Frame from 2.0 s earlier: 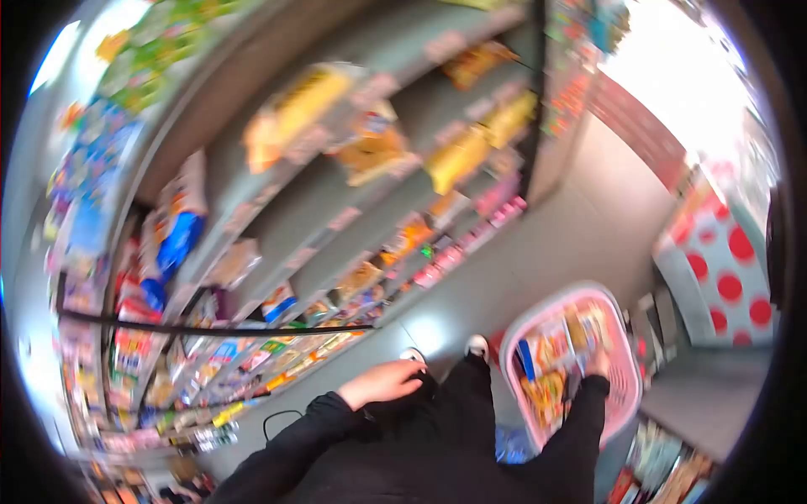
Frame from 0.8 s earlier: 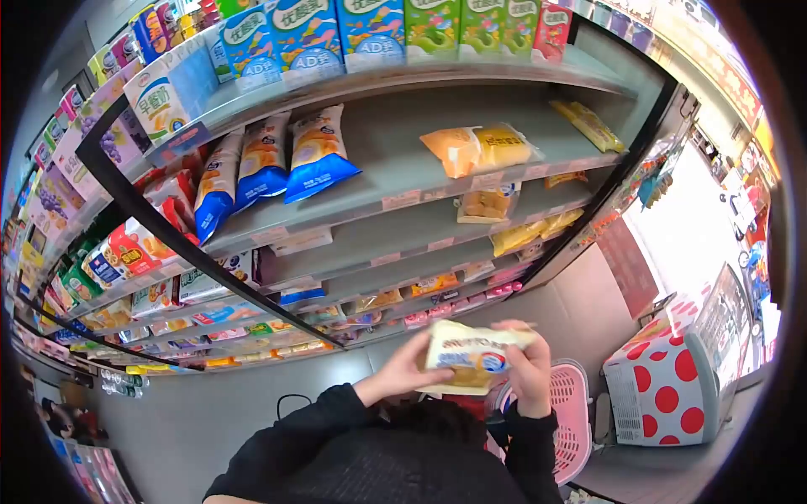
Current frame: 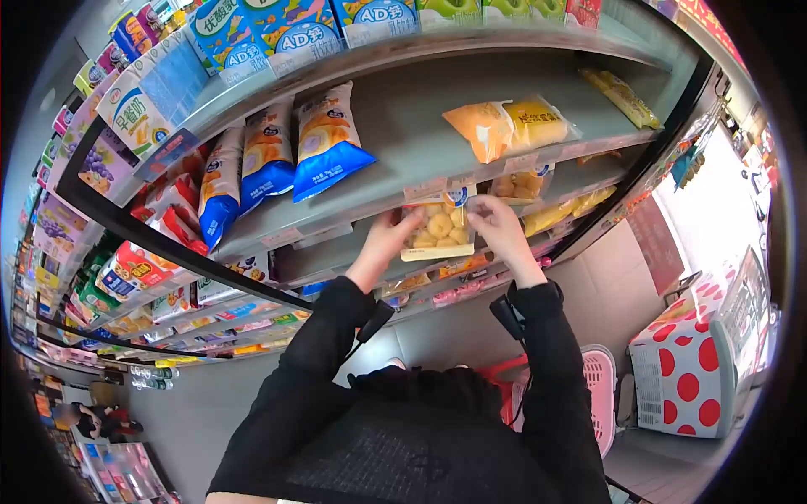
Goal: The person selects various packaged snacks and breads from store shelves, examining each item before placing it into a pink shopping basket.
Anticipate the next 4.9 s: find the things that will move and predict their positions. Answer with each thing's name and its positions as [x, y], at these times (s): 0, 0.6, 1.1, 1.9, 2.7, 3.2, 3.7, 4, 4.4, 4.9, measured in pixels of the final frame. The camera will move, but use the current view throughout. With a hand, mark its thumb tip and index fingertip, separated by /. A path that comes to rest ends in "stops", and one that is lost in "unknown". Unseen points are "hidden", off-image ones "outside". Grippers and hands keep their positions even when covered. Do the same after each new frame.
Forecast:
Brutto bag of round biscuits: [438, 227] [432, 209] [459, 205] [464, 196] stops
white and blue sandwich bread pack: [551, 393] [551, 393] [551, 393] [551, 393] [551, 393] [557, 390] [549, 390] [558, 386] [595, 383] [435, 355]
left hand: [421, 212]/[417, 202] [404, 195]/[408, 188] [440, 197]/[440, 186] [440, 221]/[425, 194] [534, 371]/[539, 369] [551, 383]/[552, 380] [544, 388]/[547, 384] [536, 379]/[537, 376] [531, 380]/[532, 376] [424, 342]/[442, 336]
right hand: [470, 217]/[471, 204] [466, 183]/[466, 174] [490, 189]/[487, 184] [503, 227]/[508, 210] [565, 400]/[565, 397] [544, 403]/[542, 404] [532, 403]/[532, 406] [550, 403]/[547, 405] [599, 401]/[598, 393] [469, 385]/[461, 376]

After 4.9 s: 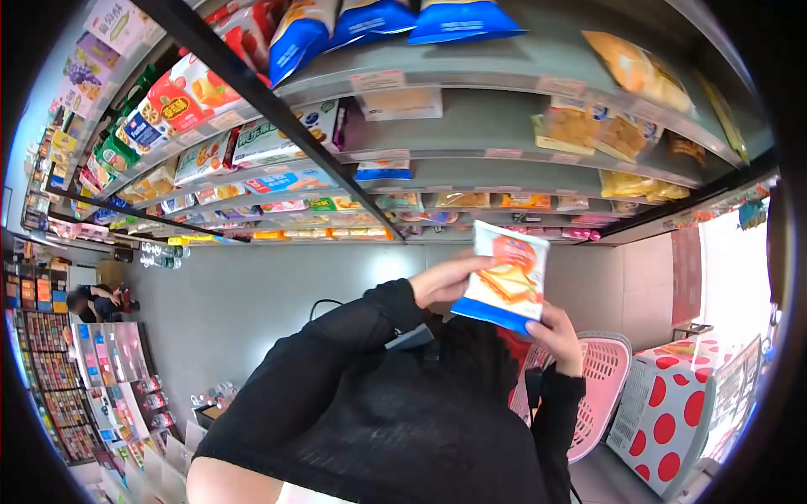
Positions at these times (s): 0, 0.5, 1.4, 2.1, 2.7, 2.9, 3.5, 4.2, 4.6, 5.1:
white and blue sandwich bread pack: [504, 280] [414, 197] [436, 174] [449, 169] stops
left hand: [498, 260]/[513, 261] [400, 180]/[405, 180] [410, 181]/[412, 162] [569, 331]/[576, 330] [581, 350]/[584, 346] stops
right hand: [529, 327]/[521, 314] [427, 187]/[426, 182] [465, 181]/[470, 168] [555, 404]/[555, 404] [526, 415]/[523, 418] [523, 415]/[517, 424] [530, 424]/[530, 423] [524, 412]/[523, 412] [527, 412]/[527, 409] [548, 426]/[546, 432]

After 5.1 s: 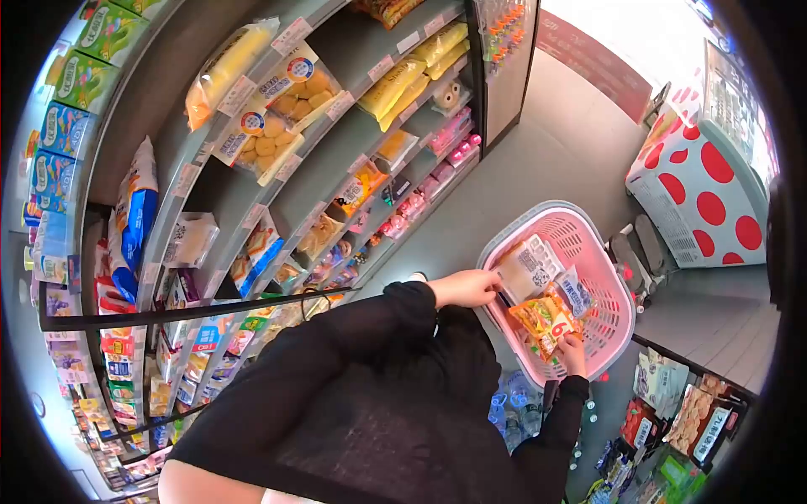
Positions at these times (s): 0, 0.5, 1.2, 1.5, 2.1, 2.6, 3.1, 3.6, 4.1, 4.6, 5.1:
orange burger pack: [546, 323] [552, 292] [412, 209] [420, 139] [389, 15] [409, 4] stops
left hand: [491, 295]/[500, 289] [529, 271]/[533, 270] [388, 221]/[417, 204] [396, 142]/[423, 145] [372, 20]/[375, 19] [395, 23]/[388, 18] [395, 12]/[387, 6] [402, 22]/[393, 9] [402, 31]/[383, 8] [451, 95]/[465, 89] [521, 280]/[529, 281]
right hand: [560, 340]/[562, 347] [586, 332]/[586, 332] [488, 252]/[489, 183] [491, 163]/[489, 138] [422, 29]/[436, 8] [415, 9]/outside [424, 6]/outside [435, 7]/outside [439, 9]/outside [509, 183]/[509, 170] [571, 334]/[579, 330]

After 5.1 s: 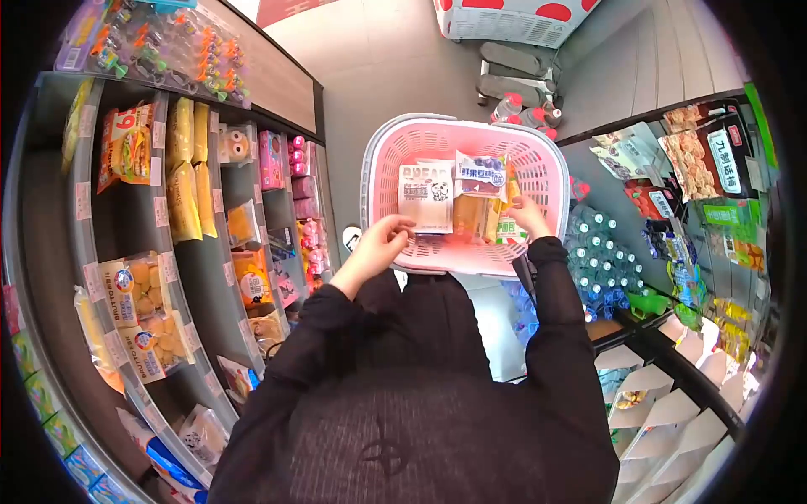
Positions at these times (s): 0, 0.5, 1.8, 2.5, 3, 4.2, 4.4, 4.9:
blueberry cake pack: [480, 178] [481, 175] [277, 262] [231, 243] [218, 249] [139, 218] stops
left hand: [403, 234]/[412, 225] [373, 262]/[377, 252] [252, 295]/[266, 243] [212, 275]/[229, 240] [200, 284]/[207, 256] [142, 253]/[131, 241] [151, 248]/[141, 240] [179, 248]/[153, 241]
right hand: [507, 209]/[513, 196] [495, 187]/[498, 196] [335, 313]/[345, 283] [249, 247]/[261, 244] [232, 251]/[232, 221] [138, 192]/[130, 182] [145, 191]/[131, 186] [402, 173]/[395, 163]

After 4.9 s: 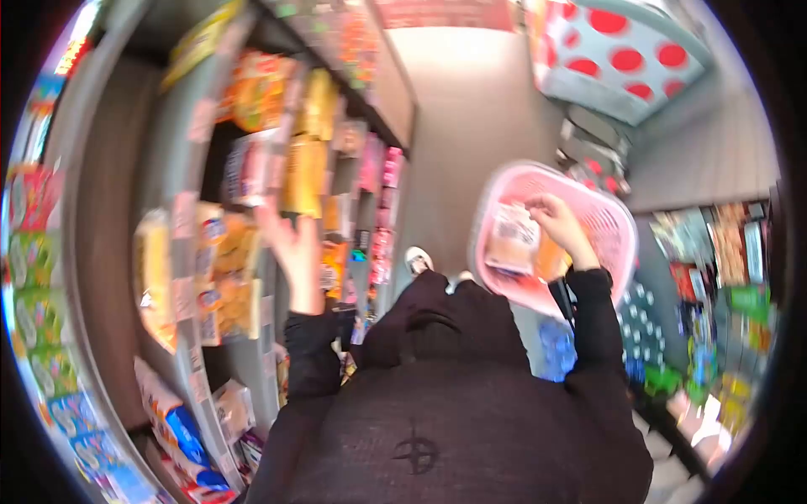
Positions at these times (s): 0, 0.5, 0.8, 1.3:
left hand: [303, 216]/[269, 198] [492, 267]/[498, 258] [479, 286]/[484, 275] [468, 305]/[469, 290]
right hand: [533, 213]/[527, 203] [564, 256]/[562, 254] [522, 248]/[522, 250] [546, 247]/[548, 248]

